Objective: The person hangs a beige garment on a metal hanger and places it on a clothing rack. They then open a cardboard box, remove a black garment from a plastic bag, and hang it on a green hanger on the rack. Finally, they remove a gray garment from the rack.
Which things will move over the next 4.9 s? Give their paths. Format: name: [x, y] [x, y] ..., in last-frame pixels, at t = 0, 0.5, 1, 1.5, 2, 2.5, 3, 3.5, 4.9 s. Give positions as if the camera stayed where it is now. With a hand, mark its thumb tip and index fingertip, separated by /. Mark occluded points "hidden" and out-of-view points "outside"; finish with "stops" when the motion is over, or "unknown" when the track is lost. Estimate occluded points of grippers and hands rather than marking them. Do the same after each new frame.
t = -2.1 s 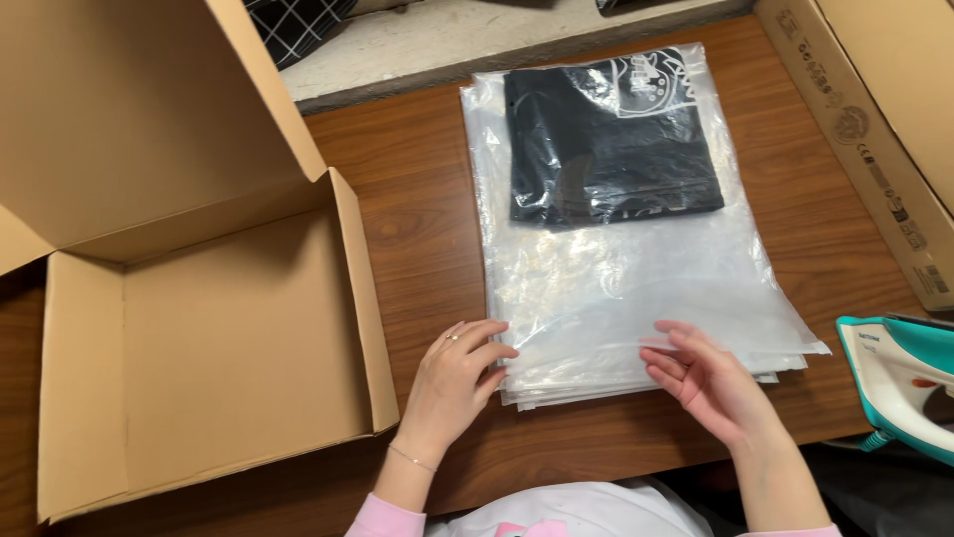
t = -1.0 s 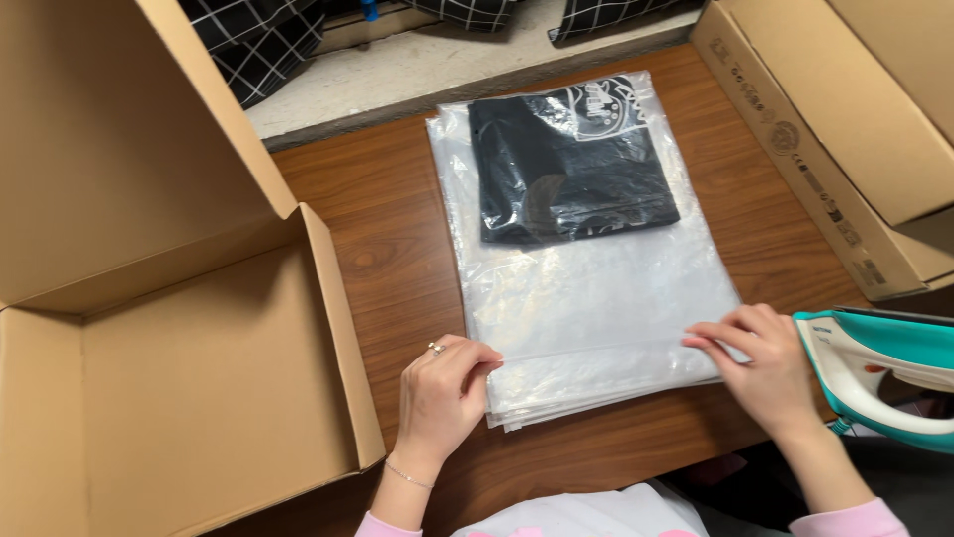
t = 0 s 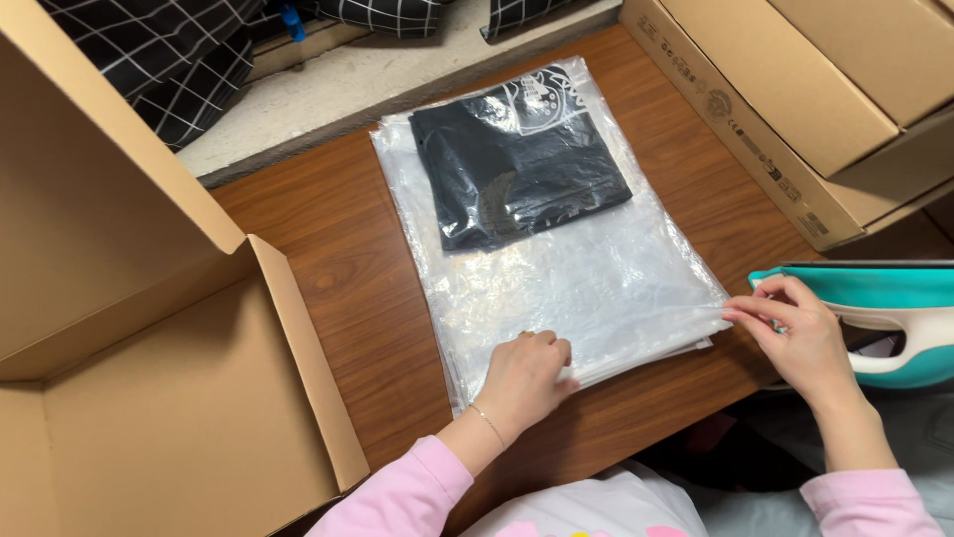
black printed T-shirt: [516, 161] [516, 161] [518, 158] [533, 202] [642, 415] [818, 466] [574, 258] [554, 234] [534, 245]
clear plastic zip bag: [540, 242] [549, 236] [551, 246] [547, 261] [540, 236] [520, 242] [522, 149] [522, 149] [542, 232]
left hand: [574, 383]/[561, 367] [577, 345]/[569, 355] [483, 207]/[466, 176] [464, 164]/[453, 149] [478, 177]/[459, 140] [538, 243]/[530, 209] [501, 259]/[496, 234] [469, 192]/[438, 148] [608, 324]/[598, 278]
right hand: [731, 316]/[729, 305] [585, 288]/[570, 273] [541, 196]/[531, 229] [554, 249]/[565, 265] [732, 485]/[708, 459] [928, 497]/[873, 467] [640, 211]/[616, 218] [603, 170]/[613, 132] [739, 323]/[722, 297]

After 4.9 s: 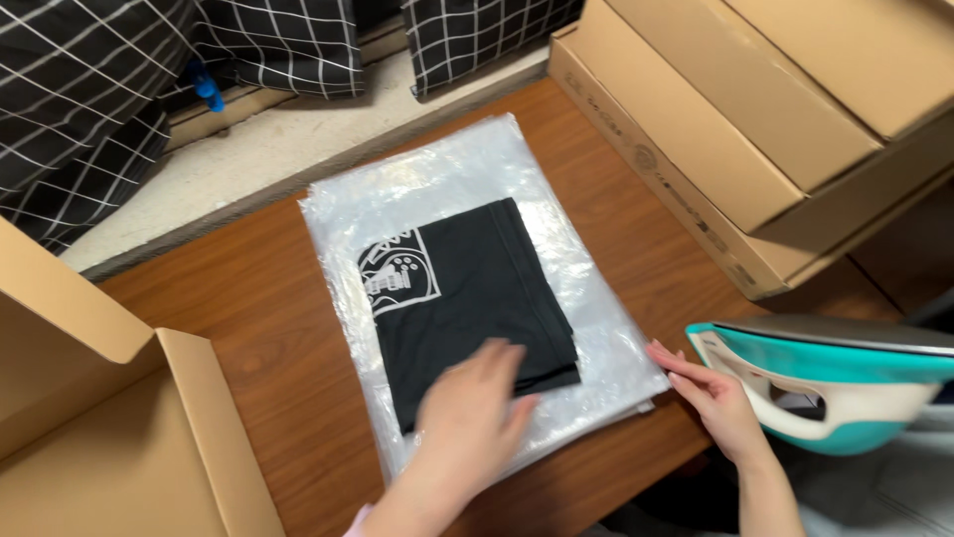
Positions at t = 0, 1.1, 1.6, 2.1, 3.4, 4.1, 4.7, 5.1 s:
black printed T-shirt: [467, 306] [467, 306] [467, 306] [483, 324] outside outside hidden hidden
clear plastic zip bag: [477, 291] [467, 310] [478, 315] [478, 315] [478, 315] [478, 315] hidden hidden
left hand: [531, 401]/[520, 351] [485, 453]/[471, 460] [425, 462]/[400, 440] [449, 343]/[425, 333] outside outside unknown
right hand: [669, 378]/[653, 351] [650, 372]/[644, 365] [672, 364]/[656, 330] [528, 316]/[535, 304] outside outside unknown

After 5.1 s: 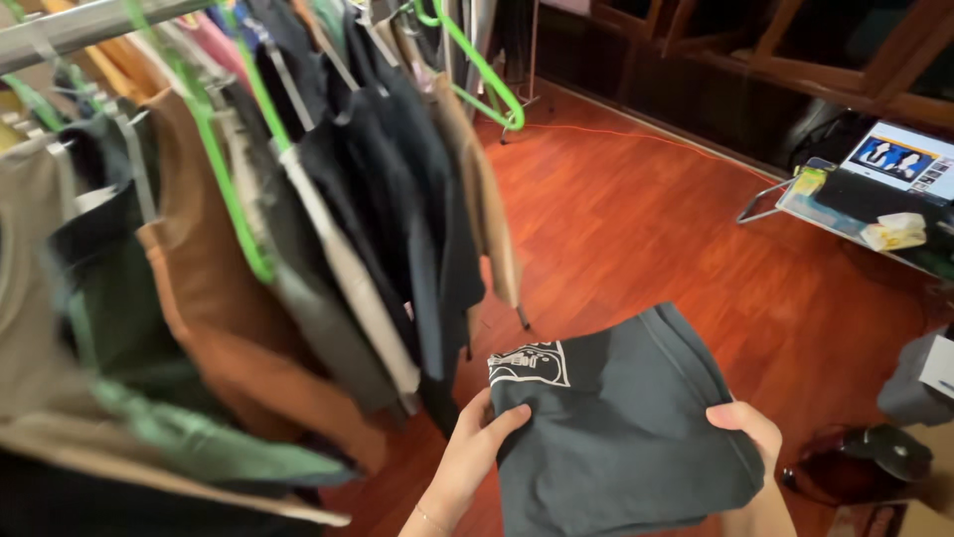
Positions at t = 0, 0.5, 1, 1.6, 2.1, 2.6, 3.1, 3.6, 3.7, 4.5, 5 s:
black printed T-shirt: [623, 425] [638, 298] [596, 262] [540, 212] [582, 210] [594, 179] [539, 218] [555, 230] [565, 227] [550, 262] [529, 258]
left hand: [528, 406]/[529, 398] [623, 347]/[605, 305] [537, 247]/[548, 270] [564, 232]/[556, 251] [518, 281]/[510, 297] [541, 244]/[562, 209] [547, 198]/[547, 199] [538, 249]/[531, 259] [531, 256]/[528, 266] [547, 225]/[571, 202] [546, 208]/[546, 208]
right hand: [712, 415]/[683, 408] [647, 249]/[636, 246] [639, 202]/[610, 223] [551, 209]/[556, 219] [640, 154]/[641, 153] [635, 152]/[621, 150] [543, 233]/[559, 172] [582, 177]/[586, 178] [604, 160]/[609, 158] [565, 255]/[557, 262] [544, 259]/[558, 234]

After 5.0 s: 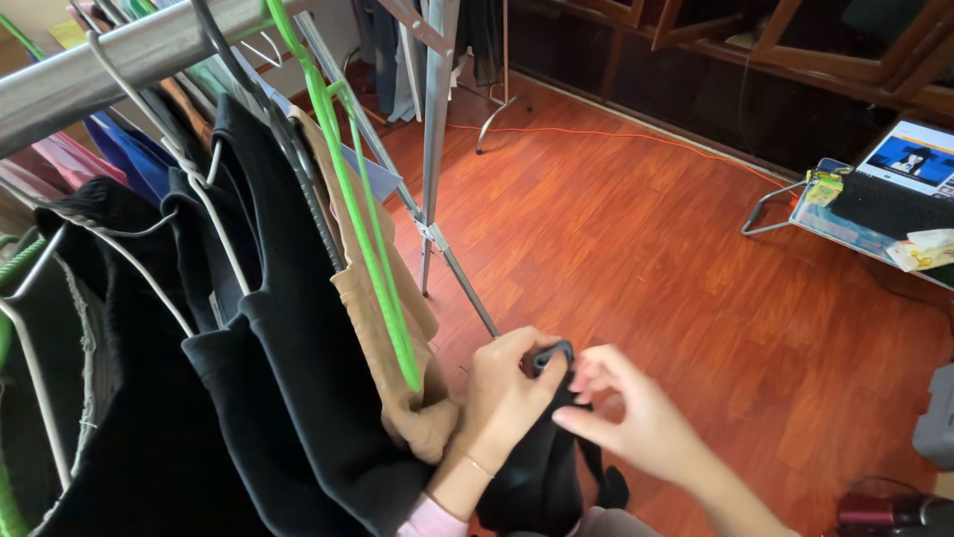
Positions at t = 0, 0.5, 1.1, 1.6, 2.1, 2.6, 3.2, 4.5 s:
black printed T-shirt: [544, 462] [573, 411] [571, 418] [575, 407] [543, 399] [469, 418] [445, 414] [519, 272]
green plastic hanger: [355, 216] [355, 216] [355, 216] [355, 216] [355, 216] [355, 216] [420, 109] [633, 329]
left hand: [558, 356]/[559, 353] [545, 392]/[557, 378] [493, 393]/[476, 369] [442, 416]/[447, 367] [414, 353]/[414, 366] [418, 380]/[430, 367] [412, 379]/[421, 369] [542, 340]/[573, 300]
right hand: [559, 419]/[574, 373] [596, 385]/[594, 372] [660, 338]/[662, 319] [630, 339]/[640, 329] [620, 348]/[621, 350] [428, 262]/[437, 204] [488, 260]/[453, 209] [632, 416]/[604, 373]

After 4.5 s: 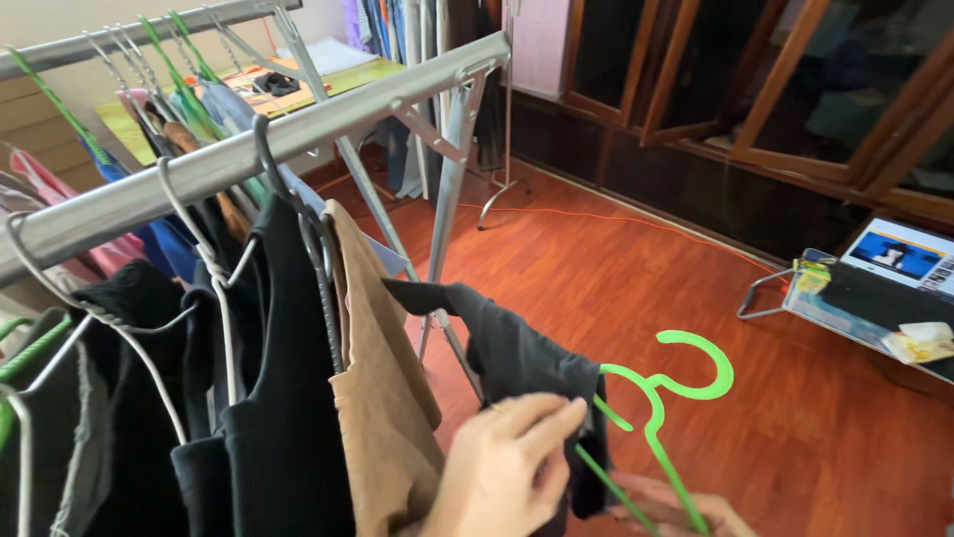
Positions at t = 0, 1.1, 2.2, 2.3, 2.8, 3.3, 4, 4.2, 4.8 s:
black printed T-shirt: [529, 373] [515, 495] [622, 518] [635, 517] [610, 531] [521, 431] [517, 408] [517, 408] hidden
green plastic hanger: [644, 433] [616, 438] [727, 443] [756, 437] [553, 383] [389, 204] [412, 221] hidden hidden
left hand: [552, 447]/[585, 407] [493, 423]/[487, 422] [461, 438]/[454, 423] [439, 423]/[437, 419] outside/[559, 527] [425, 516]/[412, 470] outside unknown
right hand: [648, 534]/[614, 478] [640, 500]/[650, 491] [788, 465]/[788, 450] [822, 456]/[822, 456] [612, 481]/[593, 449] [444, 279]/[418, 250] outside outside outside

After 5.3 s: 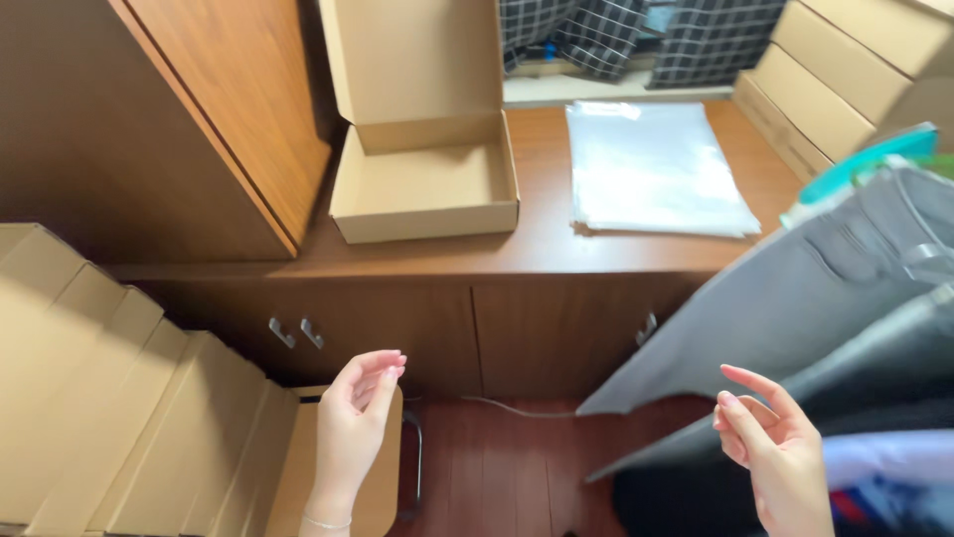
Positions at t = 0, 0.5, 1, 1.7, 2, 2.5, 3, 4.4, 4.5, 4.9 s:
cardboard box with hinged lid: [425, 146] [425, 146] [425, 146] [433, 132] [439, 125] [439, 132] [447, 171] [408, 40] [406, 40] [417, 73]
left hand: [393, 371]/[402, 361] [395, 365]/[401, 358] [353, 175]/[348, 163] [360, 82]/[352, 77] [353, 108]/[357, 105] [322, 166]/[351, 170] [357, 233]/[347, 231] [297, 67]/[291, 55] [287, 63]/[283, 45] [314, 94]/[317, 88]
right hand: [724, 399]/[722, 370] [606, 300]/[598, 284] [538, 211]/[543, 199] [530, 194]/[536, 195] [531, 179]/[544, 185] [565, 147]/[550, 162] [534, 201]/[544, 206] [556, 28]/[561, 20] [553, 16]/[559, 8] [547, 62]/[541, 58]

